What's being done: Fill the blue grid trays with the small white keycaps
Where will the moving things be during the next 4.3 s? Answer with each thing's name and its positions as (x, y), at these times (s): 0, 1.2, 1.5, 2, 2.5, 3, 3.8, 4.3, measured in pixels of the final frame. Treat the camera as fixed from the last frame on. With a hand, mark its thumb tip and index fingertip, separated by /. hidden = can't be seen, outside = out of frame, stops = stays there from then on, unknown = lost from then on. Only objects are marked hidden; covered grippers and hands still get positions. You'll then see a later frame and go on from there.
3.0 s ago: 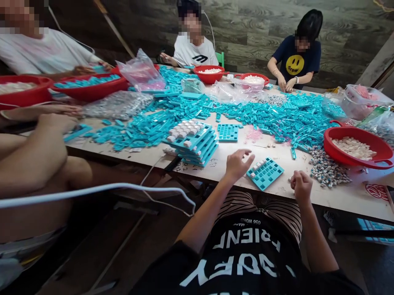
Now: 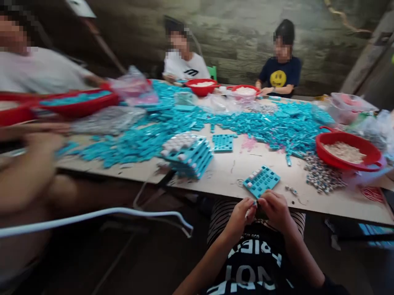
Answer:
blue grid tray: (261, 182) (254, 183) (252, 186) (250, 191) (248, 192) (248, 193) (251, 192) (252, 191)
left hand: (252, 197)/(252, 206) (243, 181)/(241, 181) (239, 183)/(239, 182) (237, 185)/(237, 184) (227, 180)/(234, 177) (236, 176)/(240, 185) (243, 185)/(242, 180) (244, 186)/(240, 181)
right hand: (258, 200)/(258, 206) (248, 181)/(247, 180) (244, 183)/(241, 181) (244, 185)/(242, 184) (248, 179)/(246, 177) (244, 182)/(244, 178) (245, 186)/(243, 186) (246, 188)/(246, 189)

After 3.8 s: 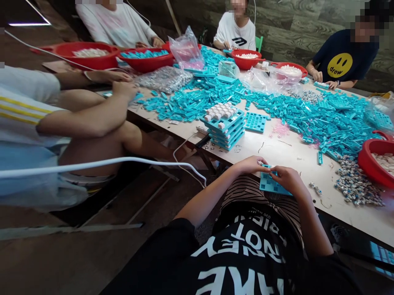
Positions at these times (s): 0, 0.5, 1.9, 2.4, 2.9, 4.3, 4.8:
blue grid tray: (275, 180) (276, 180) (275, 183) (277, 182) (274, 180) (265, 187) (265, 185)
right hand: (272, 173)/(269, 172) (272, 175)/(271, 176) (275, 172)/(272, 168) (282, 167)/(279, 168) (281, 168)/(277, 169) (260, 181)/(256, 175) (260, 178)/(257, 173)

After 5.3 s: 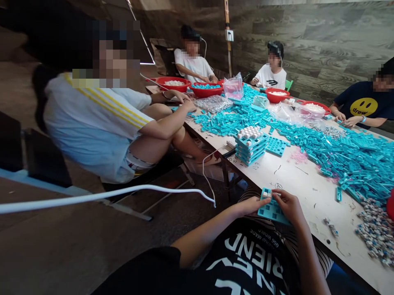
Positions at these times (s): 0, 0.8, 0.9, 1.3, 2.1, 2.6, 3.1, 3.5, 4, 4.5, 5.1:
blue grid tray: (275, 207) (289, 202) (291, 200) (294, 200) (294, 200) (294, 200) (294, 200) (294, 200) (294, 200) (289, 200) (288, 200)
left hand: (270, 198)/(269, 210) (264, 218)/(259, 217) (270, 205)/(266, 214) (273, 196)/(273, 214) (274, 188)/(271, 199) (282, 192)/(278, 204) (279, 190)/(279, 204) (279, 189)/(278, 204) (278, 191)/(279, 199) (267, 199)/(273, 193) (273, 200)/(280, 189)
right hand: (274, 194)/(271, 192) (288, 194)/(292, 202) (287, 195)/(291, 204) (277, 199)/(278, 197) (272, 196)/(274, 196) (278, 199)/(275, 197) (281, 200)/(279, 196) (279, 198)/(278, 198) (287, 203)/(286, 201) (293, 196)/(291, 195) (293, 194)/(290, 191)

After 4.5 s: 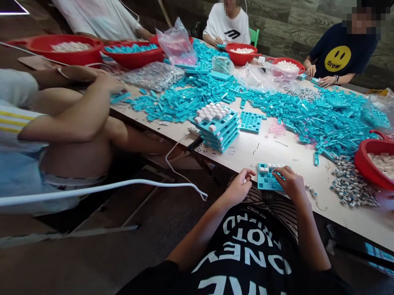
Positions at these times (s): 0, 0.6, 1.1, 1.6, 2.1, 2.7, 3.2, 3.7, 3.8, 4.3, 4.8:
left hand: (249, 183)/(254, 175) (255, 184)/(261, 169) (262, 187)/(274, 172) (264, 174)/(270, 166) (269, 177)/(274, 167) (269, 175)/(269, 169) (270, 176)/(270, 169) (270, 166)/(268, 161) (271, 167)/(268, 162) (272, 172)/(270, 166) (270, 171)/(266, 165)
right hand: (275, 173)/(274, 171) (275, 171)/(272, 168) (262, 190)/(257, 186) (273, 170)/(273, 167) (275, 171)/(274, 167) (274, 172)/(271, 172) (273, 170)/(271, 167) (284, 171)/(281, 162) (284, 171)/(282, 162) (285, 172)/(283, 164) (286, 165)/(284, 159)

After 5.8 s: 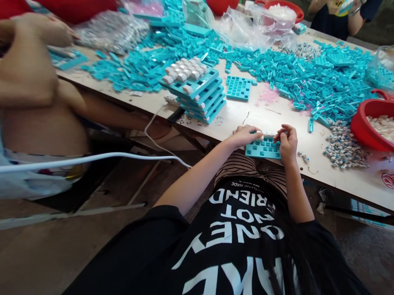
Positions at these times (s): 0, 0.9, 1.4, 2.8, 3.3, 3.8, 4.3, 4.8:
blue grid tray: (263, 147) (260, 166) (261, 167) (267, 148) stops
right hand: (283, 133)/(283, 127) (263, 145)/(258, 143) (264, 142)/(263, 138) (267, 141)/(265, 138) (270, 140)/(268, 139) (270, 140)/(267, 139) (306, 145)/(310, 144) (301, 146)/(305, 147)

